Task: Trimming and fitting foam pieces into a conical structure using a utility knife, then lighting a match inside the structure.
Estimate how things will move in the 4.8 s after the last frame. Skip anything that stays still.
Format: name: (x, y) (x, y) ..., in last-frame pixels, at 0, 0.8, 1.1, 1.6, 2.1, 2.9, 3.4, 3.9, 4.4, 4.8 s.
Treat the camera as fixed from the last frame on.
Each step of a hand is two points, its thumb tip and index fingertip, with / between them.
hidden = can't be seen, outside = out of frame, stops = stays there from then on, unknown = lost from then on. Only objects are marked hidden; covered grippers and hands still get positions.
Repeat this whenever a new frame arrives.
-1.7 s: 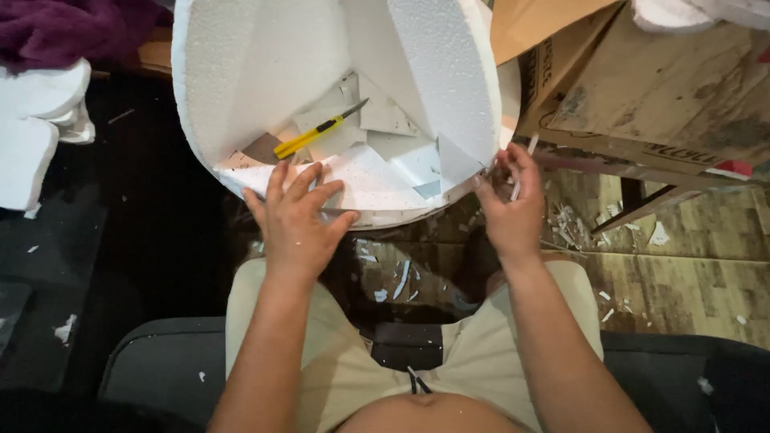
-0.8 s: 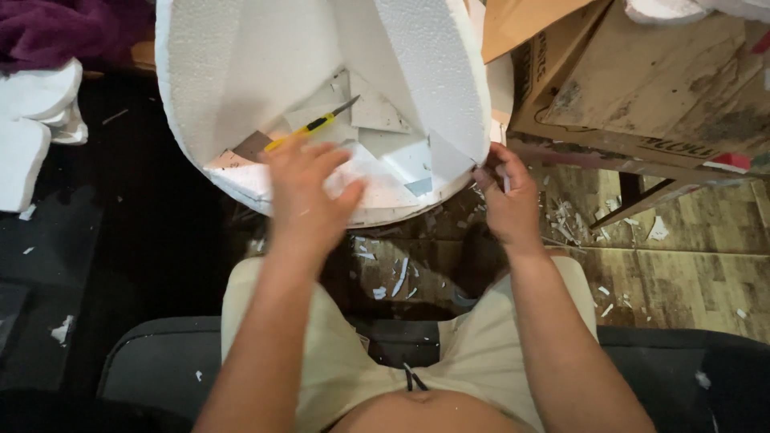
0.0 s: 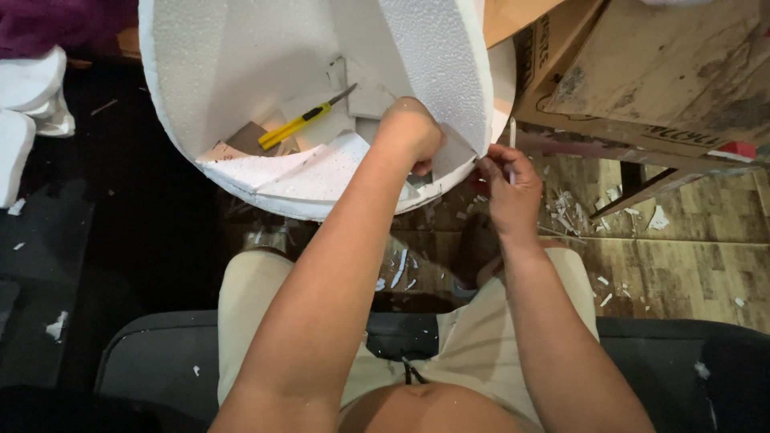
translucent white glue stick: (513, 147) (512, 142) (512, 146) (512, 148) (512, 148) (513, 148) (513, 149) (513, 148) (539, 151) (468, 151)
left hand: (432, 137)/(427, 149) (436, 141)/(431, 149) (433, 137)/(430, 147) (429, 142)/(428, 148) (432, 140)/(429, 149) (439, 149)/(431, 147) (437, 148)/(431, 149) (439, 145)/(430, 148) (393, 102)/(397, 105) (243, 178)/(210, 158)
right hand: (482, 159)/(488, 149) (484, 154)/(492, 149) (474, 157)/(490, 144) (475, 158)/(490, 145) (474, 156)/(490, 146) (469, 159)/(491, 145) (470, 159)/(491, 146) (471, 159)/(491, 145) (507, 162)/(512, 140) (450, 200)/(432, 198)

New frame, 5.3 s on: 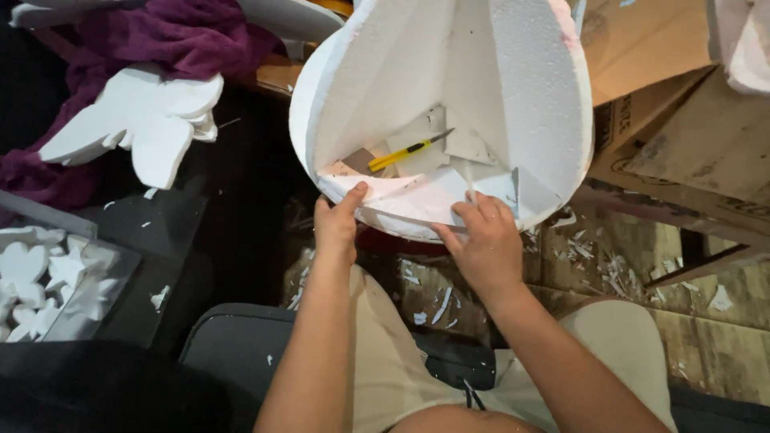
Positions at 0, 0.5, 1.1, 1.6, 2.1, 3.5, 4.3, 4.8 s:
translucent white glue stick: (470, 186) (467, 190) (532, 258) (536, 251) (542, 253) (553, 221) (568, 241) (555, 230)
pointed white foam piece: (468, 142) (468, 142) (468, 142) (468, 142) (468, 142) (514, 176) (514, 205) (507, 202)
left hand: (371, 179)/(334, 188) (371, 179)/(338, 184) (371, 190)/(333, 186) (369, 165)/(369, 156) (379, 148)/(374, 143) (514, 137)/(497, 141) (498, 173)/(507, 176) (482, 165)/(500, 176)
right hand: (436, 228)/(457, 209) (434, 227)/(455, 211) (531, 294)/(510, 276) (531, 279)/(514, 266) (529, 282)/(519, 271) (510, 208)/(536, 186) (536, 246)/(544, 234) (525, 243)/(526, 236)

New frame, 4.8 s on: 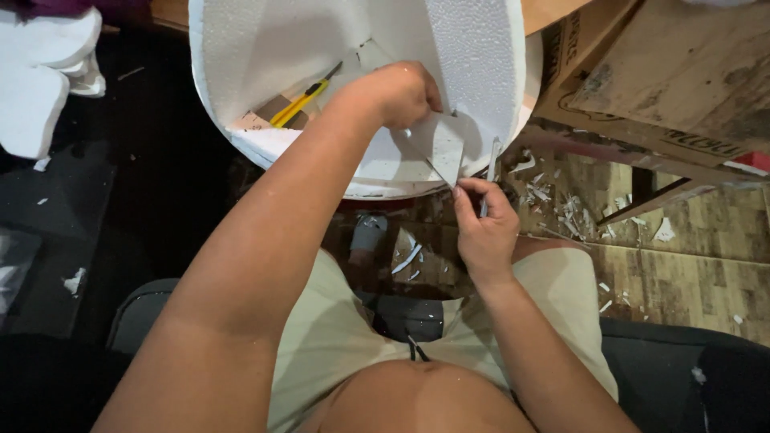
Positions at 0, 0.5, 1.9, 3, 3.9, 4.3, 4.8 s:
yellow utility knife: (306, 96) (306, 96) (306, 96) (316, 79) (379, 140) (415, 176) (478, 240)
translucent white glue stick: (490, 174) (501, 174) (509, 168) hidden hidden hidden (485, 212)
pointed white foam piece: (443, 147) (448, 144) (455, 149) (278, 29) (256, 50) (328, 119) (414, 110)
left hand: (414, 106)/(436, 119) (419, 105)/(437, 113) (421, 126)/(425, 112) (240, 50)/(224, 29) (222, 63)/(202, 46) (313, 113)/(300, 86) (395, 96)/(388, 76)
right hand: (459, 191)/(461, 183) (471, 188)/(472, 182) (466, 184)/(472, 178) (277, 91)/(282, 97) (268, 89)/(273, 93) (434, 214)/(437, 185) (475, 250)/(471, 240)

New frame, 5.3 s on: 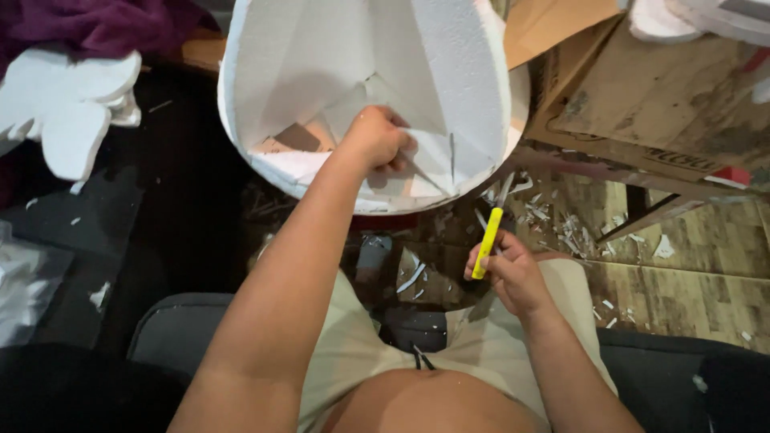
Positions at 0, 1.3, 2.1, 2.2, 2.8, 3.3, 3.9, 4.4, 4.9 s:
yellow utility knife: (491, 231) (501, 223) (487, 220) (490, 224) (541, 232) (546, 217) (370, 99) (497, 214) (465, 221)
translucent white glue stick: (484, 224) (508, 189) (491, 187) (493, 190) (498, 205) (494, 194) (424, 152) (365, 115) (365, 115)
pointed white foam piece: (430, 159) (439, 170) stops
left hand: (412, 148)/(406, 134) (425, 167)/(427, 145) (438, 212)/(435, 139) (439, 206)/(435, 139) (438, 207)/(436, 139) (437, 209)/(433, 138) (433, 205)/(426, 129) (433, 205)/(433, 140) (438, 204)/(435, 138)
right hand: (479, 261)/(484, 242) (474, 206)/(476, 203) (464, 201)/(464, 198) (469, 205)/(467, 200) (507, 218)/(510, 208) (507, 201)/(507, 188) (386, 104)/(364, 105) (500, 223)/(487, 227) (470, 223)/(467, 217)

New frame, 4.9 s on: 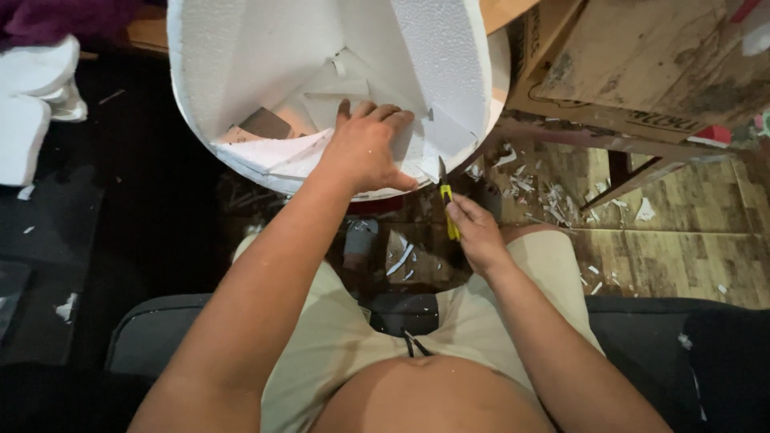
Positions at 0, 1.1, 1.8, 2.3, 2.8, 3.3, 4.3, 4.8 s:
left hand: (418, 186)/(410, 116) (416, 185)/(410, 115) (418, 185)/(410, 116) (421, 187)/(410, 117) (422, 185)/(412, 114) (410, 186)/(421, 132) (412, 183)/(423, 146) (411, 183)/(421, 150)
right hand: (453, 203)/(450, 197) (449, 191)/(446, 183) (445, 193)/(445, 188) (443, 191)/(441, 187) (448, 194)/(445, 187) (448, 196)/(447, 189) (442, 194)/(441, 187) (445, 193)/(441, 183)

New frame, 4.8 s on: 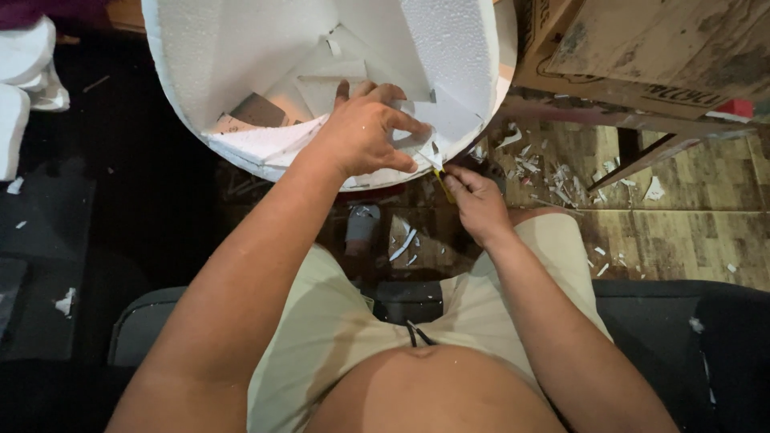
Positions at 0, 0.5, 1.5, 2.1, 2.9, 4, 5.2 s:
right hand: (448, 178)/(444, 167) (448, 180)/(443, 171) (451, 183)/(451, 174) stops

